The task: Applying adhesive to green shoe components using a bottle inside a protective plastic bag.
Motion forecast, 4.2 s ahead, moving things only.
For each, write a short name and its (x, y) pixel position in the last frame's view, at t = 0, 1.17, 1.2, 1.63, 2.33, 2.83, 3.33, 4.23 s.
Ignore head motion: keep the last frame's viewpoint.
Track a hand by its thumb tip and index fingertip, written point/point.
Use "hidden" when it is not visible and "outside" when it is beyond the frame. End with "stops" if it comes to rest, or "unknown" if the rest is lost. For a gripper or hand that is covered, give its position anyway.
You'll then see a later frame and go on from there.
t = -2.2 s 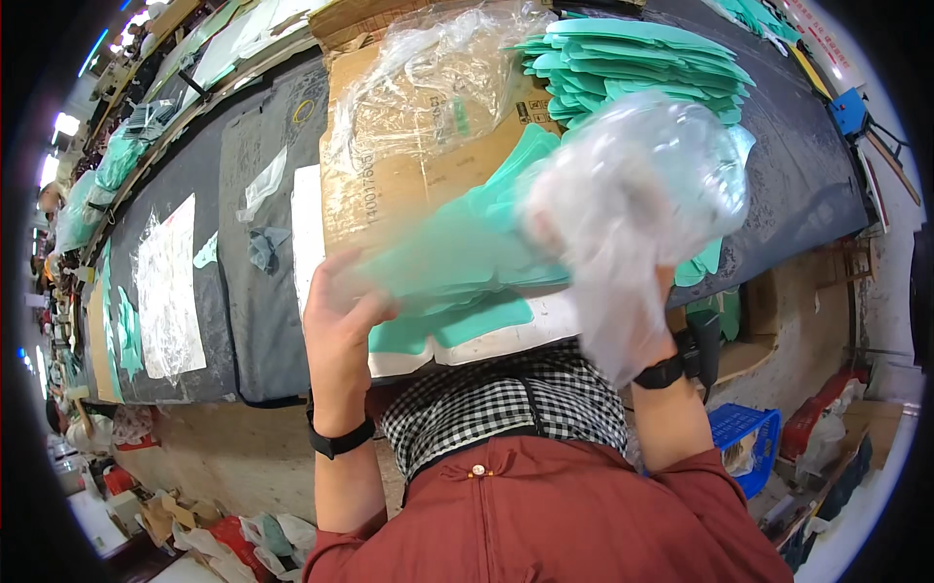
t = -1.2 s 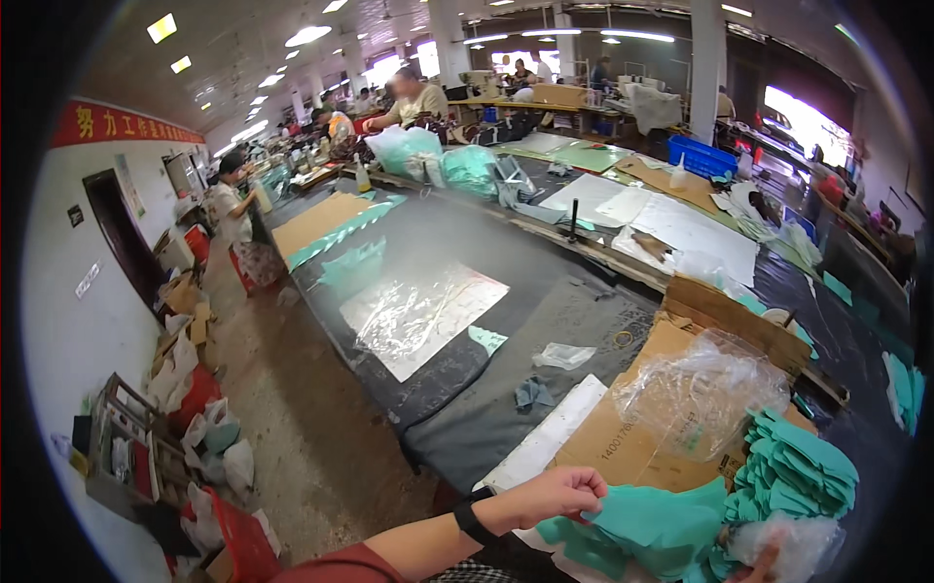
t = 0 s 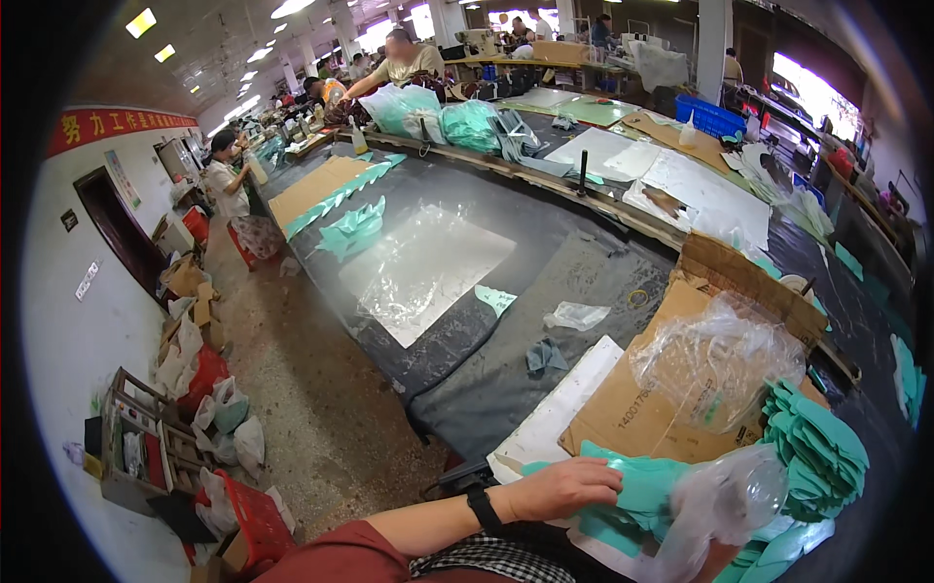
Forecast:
adhesive bottle wrapped in a clear plastic bag: (725, 498) (737, 454) (746, 461) (745, 477) (803, 526) (797, 510) (775, 476) (791, 507)
green shoe component: (649, 488) (669, 488) stops
left hand: (595, 501)/(613, 498) (582, 500)/(605, 502) (581, 501)/(604, 502) (578, 498)/(599, 502) (640, 553)/(695, 504) (655, 522)/(693, 485) (620, 519)/(644, 498) (618, 534)/(647, 504)
right hand: (702, 502)/(714, 484) (729, 496)/(750, 475) (731, 496)/(751, 475) (691, 516)/(730, 494) (793, 524)/(812, 510) (777, 514)/(804, 502) (756, 505)/(759, 493) (749, 540)/(780, 527)

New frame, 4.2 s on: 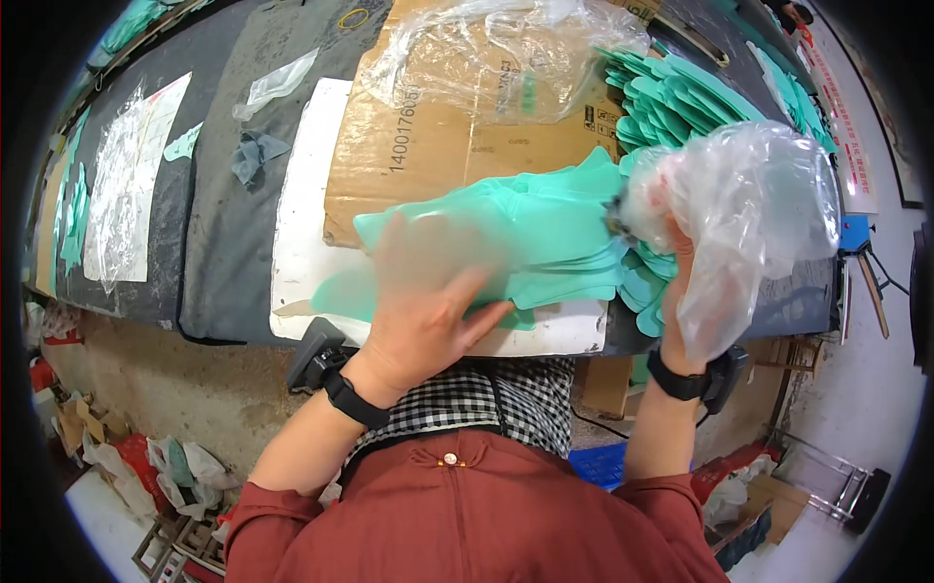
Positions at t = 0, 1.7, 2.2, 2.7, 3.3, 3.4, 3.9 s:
adhesive bottle wrapped in a clear plastic bag: (722, 201) (691, 160) (571, 136) (468, 150) (587, 162) (458, 150) (506, 158)
left hand: (491, 309)/(499, 255) (490, 302)/(482, 261) (439, 303)/(439, 272) (438, 303)/(447, 279) (466, 330)/(471, 286) (467, 331)/(466, 288) (474, 331)/(472, 286)
right hand: (683, 255)/(718, 229) (661, 212)/(658, 177) (543, 211)/(565, 167) (492, 230)/(490, 159) (536, 262)/(542, 214) (462, 247)/(462, 172) (496, 231)/(492, 175)

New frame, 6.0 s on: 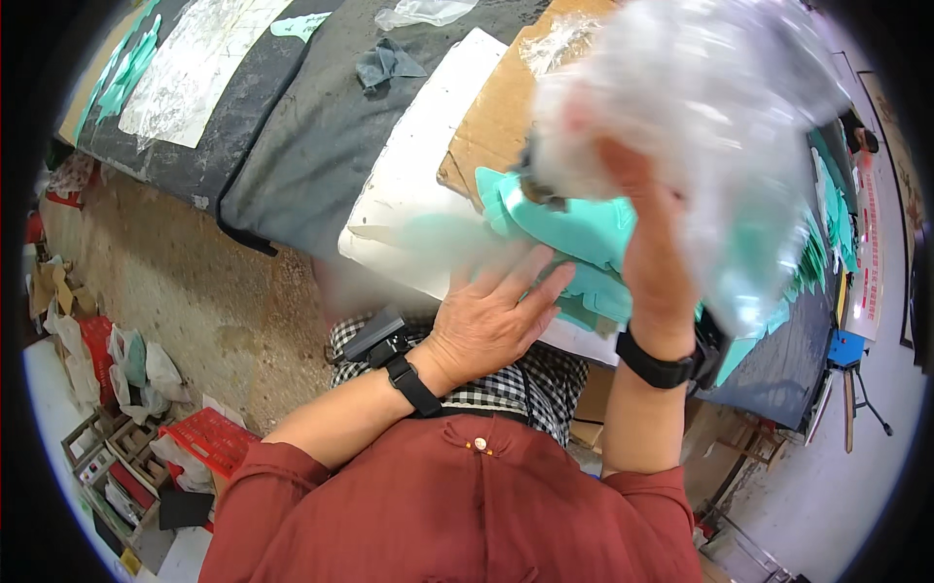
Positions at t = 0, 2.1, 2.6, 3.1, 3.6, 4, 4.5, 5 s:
adhesive bottle wrapped in a clear plastic bag: (679, 117) (762, 245) (765, 258) (727, 296) (793, 334) (729, 183) (721, 310) (597, 95)
left hand: (545, 309)/(560, 277) (535, 305)/(556, 244) (531, 302)/(556, 243) (537, 298)/(545, 248) (536, 297)/(560, 237) (541, 301)/(559, 243) (526, 318)/(546, 271) (514, 328)/(542, 300)
right hand: (619, 186)/(648, 145) (744, 280)/(746, 254) (738, 284)/(743, 261) (667, 315)/(699, 299) (764, 323)/(782, 320) (693, 221)/(726, 201) (637, 332)/(667, 306) (582, 170)/(603, 109)

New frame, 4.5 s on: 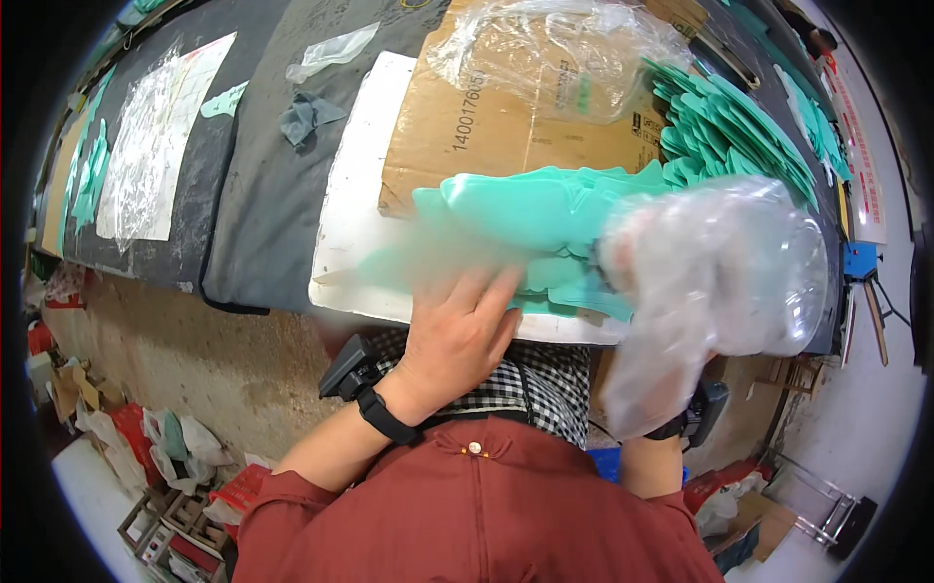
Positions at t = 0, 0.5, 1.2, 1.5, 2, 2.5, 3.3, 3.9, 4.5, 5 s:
adhesive bottle wrapped in a clear plastic bag: (708, 267) (501, 86) (718, 246) (734, 261) (685, 228) (801, 291) (705, 208) (702, 179) (497, 143) (563, 54)
green shoe component: (391, 267) (391, 267) (391, 267) (437, 281) (459, 299) (544, 198) (543, 223) (533, 214) stops
left hand: (507, 319)/(513, 270) (496, 332)/(515, 300) (392, 280)/(374, 249) (387, 262)/(366, 240) (353, 280)/(350, 231) (232, 219)/(246, 174) (499, 234)/(500, 189) (518, 295)/(538, 249) (507, 314)/(516, 268) (518, 307)/(525, 264)
right hand: (624, 309)/(649, 275) (508, 167)/(513, 98) (684, 271)/(706, 220) (713, 281)/(730, 240) (642, 256)/(655, 206) (764, 285)/(770, 253) (649, 261)/(681, 229) (664, 235)/(687, 207) (547, 191)/(563, 108) (540, 121)/(550, 64)

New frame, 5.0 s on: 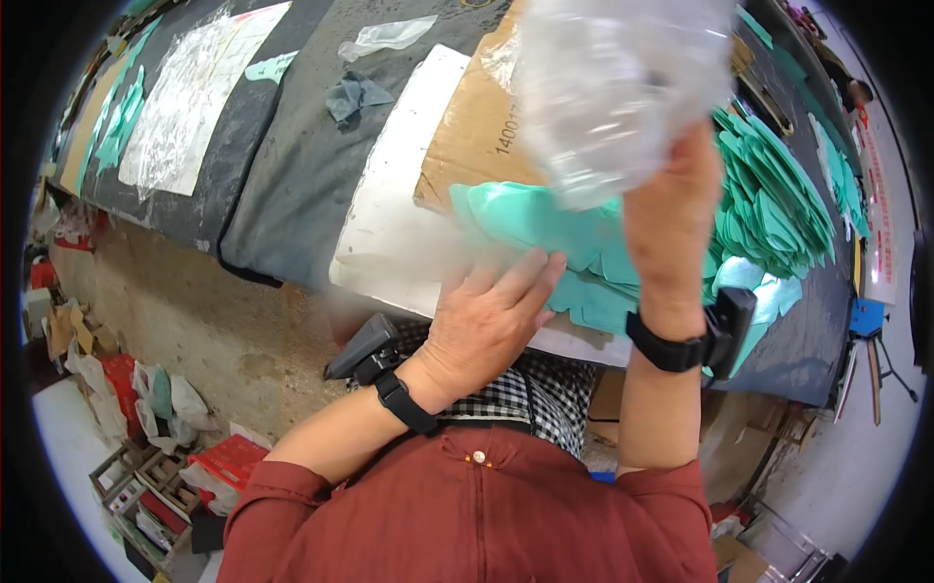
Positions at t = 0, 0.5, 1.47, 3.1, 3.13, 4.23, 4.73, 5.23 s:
adhesive bottle wrapped in a clear plastic bag: (620, 73) (646, 81) (758, 233) (477, 378) (474, 373) (256, 304) (201, 262) (212, 191)
left hand: (535, 315)/(549, 274) (539, 317)/(565, 263) (536, 315)/(566, 259) (397, 400)/(468, 312) (406, 405)/(464, 310) (261, 371)/(247, 286) (207, 323)/(212, 261) (187, 230)/(225, 195)
right hand: (589, 134)/(606, 81) (624, 146)/(642, 93) (724, 268)/(740, 245) (493, 398)/(463, 405) (482, 395)/(447, 399) (345, 91)/(359, 52) (596, 324)/(596, 311) (564, 503)/(560, 495)

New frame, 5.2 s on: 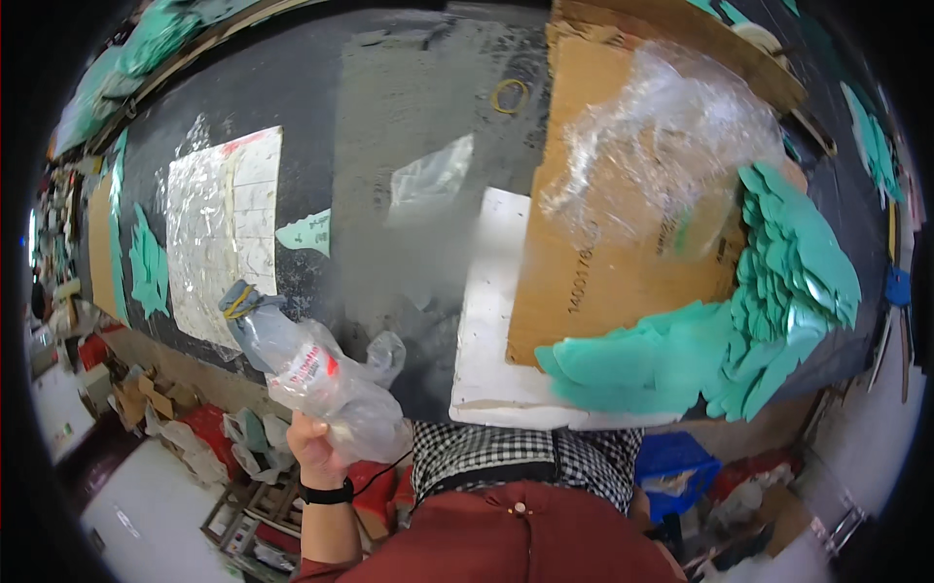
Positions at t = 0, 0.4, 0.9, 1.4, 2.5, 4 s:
adhesive bottle wrapped in a clear plastic bag: (314, 375) (211, 355) (148, 349) (151, 432) (295, 503) (284, 518)
small clear plastic bag: (432, 178) (432, 178) (432, 178) (432, 178) (335, 530) (315, 559)
left hand: (319, 426)/(322, 365) (204, 390)/(226, 358) (134, 401)/(153, 374) (164, 492)/(156, 414) (276, 535)/(283, 474) (289, 531)/(305, 473)
right hand: (628, 491)/(624, 485) (551, 514)/(549, 507) (567, 505)/(573, 494) (522, 331)/(547, 295) (317, 528)/(345, 501) (313, 555)/(304, 524)

